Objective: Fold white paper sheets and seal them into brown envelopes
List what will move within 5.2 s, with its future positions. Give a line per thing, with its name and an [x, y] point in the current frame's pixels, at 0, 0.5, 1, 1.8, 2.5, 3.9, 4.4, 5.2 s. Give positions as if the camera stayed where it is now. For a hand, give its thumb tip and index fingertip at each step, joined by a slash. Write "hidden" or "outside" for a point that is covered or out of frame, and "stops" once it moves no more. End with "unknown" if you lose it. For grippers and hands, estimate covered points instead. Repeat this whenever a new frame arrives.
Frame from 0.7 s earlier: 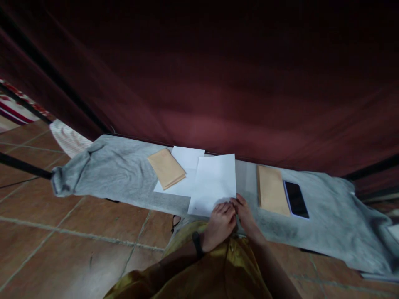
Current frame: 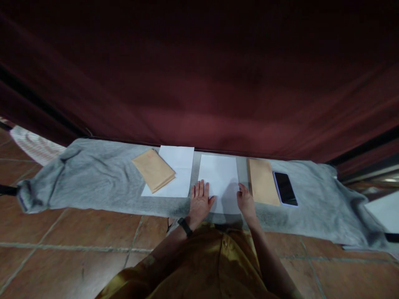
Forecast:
white paper sheet: [219, 184] [218, 182] [216, 183] [216, 183] [218, 182] [219, 183] [217, 185] [220, 170]
left hand: [212, 197]/[208, 184] [216, 179]/[217, 169] [217, 169]/[216, 161] [212, 165]/[211, 157] [219, 185]/[219, 175] [202, 175]/[200, 174] [204, 175]/[199, 178] [202, 178]/[197, 181]
right hand: [240, 193]/[237, 185] [218, 176]/[216, 169] [226, 172]/[229, 164] [224, 166]/[228, 159] [219, 192]/[219, 182] [236, 183]/[238, 177] [237, 179]/[236, 183] [239, 181]/[240, 185]

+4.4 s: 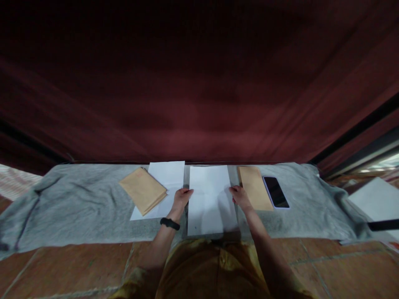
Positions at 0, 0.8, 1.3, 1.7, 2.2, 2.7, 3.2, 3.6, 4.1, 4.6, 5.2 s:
white paper sheet: [211, 198] [211, 183] [211, 199] stops
left hand: [196, 189]/[191, 194] [194, 193]/[189, 197] [192, 209]/[194, 199] [210, 201]/[211, 191] [212, 197]/[210, 187] [206, 196]/[204, 185] [203, 197]/[200, 185] [214, 213]/[216, 200] [209, 214]/[208, 200] [209, 202]/[206, 191] [196, 192]/[192, 185]
right hand: [230, 189]/[229, 193] [231, 191]/[233, 195] [236, 209]/[237, 204] [215, 198]/[213, 190] [218, 196]/[221, 186] [211, 195]/[211, 186] [222, 197]/[226, 186] [222, 198]/[227, 186] [214, 208]/[214, 196] [221, 208]/[225, 195] [222, 208]/[225, 196]

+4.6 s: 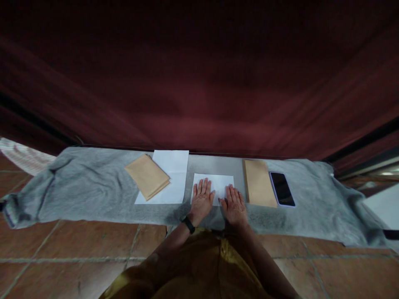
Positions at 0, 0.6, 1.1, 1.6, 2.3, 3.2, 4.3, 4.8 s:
white paper sheet: [214, 189] [213, 190] [213, 190] [225, 173] [214, 192] stops
left hand: [211, 193]/[209, 182] [199, 182]/[195, 175] [199, 190]/[197, 188] [206, 182]/[203, 179] [198, 196]/[197, 181] [209, 191]/[204, 179] [209, 194]/[204, 181] [207, 190]/[206, 180]
right hand: [223, 201]/[228, 188] [224, 201]/[228, 189] [223, 202]/[227, 189] [234, 183]/[226, 176] [233, 202]/[233, 192] [221, 184]/[221, 177] [219, 192]/[223, 181] [214, 190]/[213, 181]

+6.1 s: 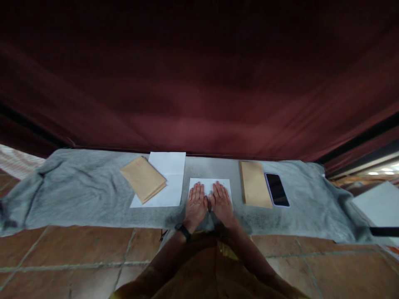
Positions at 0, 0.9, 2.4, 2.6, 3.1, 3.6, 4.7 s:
left hand: [204, 199]/[203, 186] [205, 193]/[201, 181] [204, 204]/[201, 191] [203, 205]/[200, 192] [201, 210]/[196, 196] [200, 210]/[197, 196] [197, 198]/[195, 196]
right hand: [212, 197]/[213, 186] [219, 199]/[225, 187] [212, 199]/[215, 188] [213, 207]/[215, 194] [225, 205]/[229, 193] [230, 200]/[231, 198] [230, 205]/[232, 203]

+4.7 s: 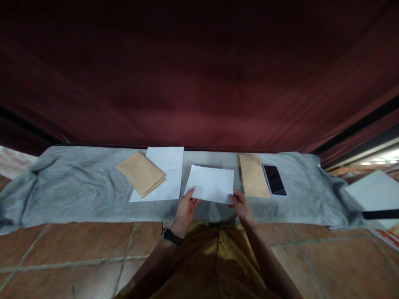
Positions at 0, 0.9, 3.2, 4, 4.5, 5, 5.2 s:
left hand: [196, 190]/[194, 188] [207, 201]/[205, 198] [194, 192]/[193, 181] [214, 191]/[214, 179] [216, 192]/[215, 179] [205, 182]/[202, 171] [206, 180]/[202, 170]
right hand: [229, 195]/[230, 194] [229, 206]/[218, 191] [228, 198]/[224, 205] [217, 183]/[217, 174] [220, 175]/[217, 170] [218, 182]/[222, 172] [220, 183]/[226, 173]

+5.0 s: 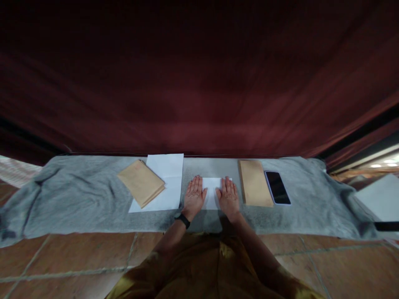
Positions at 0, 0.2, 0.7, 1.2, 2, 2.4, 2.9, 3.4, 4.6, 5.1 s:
left hand: [205, 190]/[202, 179] [206, 189]/[202, 178] [206, 194]/[204, 183] [208, 194]/[204, 183] [208, 190]/[204, 179] [206, 192]/[204, 181] [217, 210]/[216, 195] [214, 215]/[213, 200] [205, 191]/[197, 179] [222, 207]/[217, 186]
right hand: [218, 190]/[223, 180] [220, 191]/[226, 180] [218, 191]/[223, 180] [220, 197]/[224, 185] [222, 197]/[225, 186] [211, 196]/[211, 186] [221, 200]/[216, 190] unknown

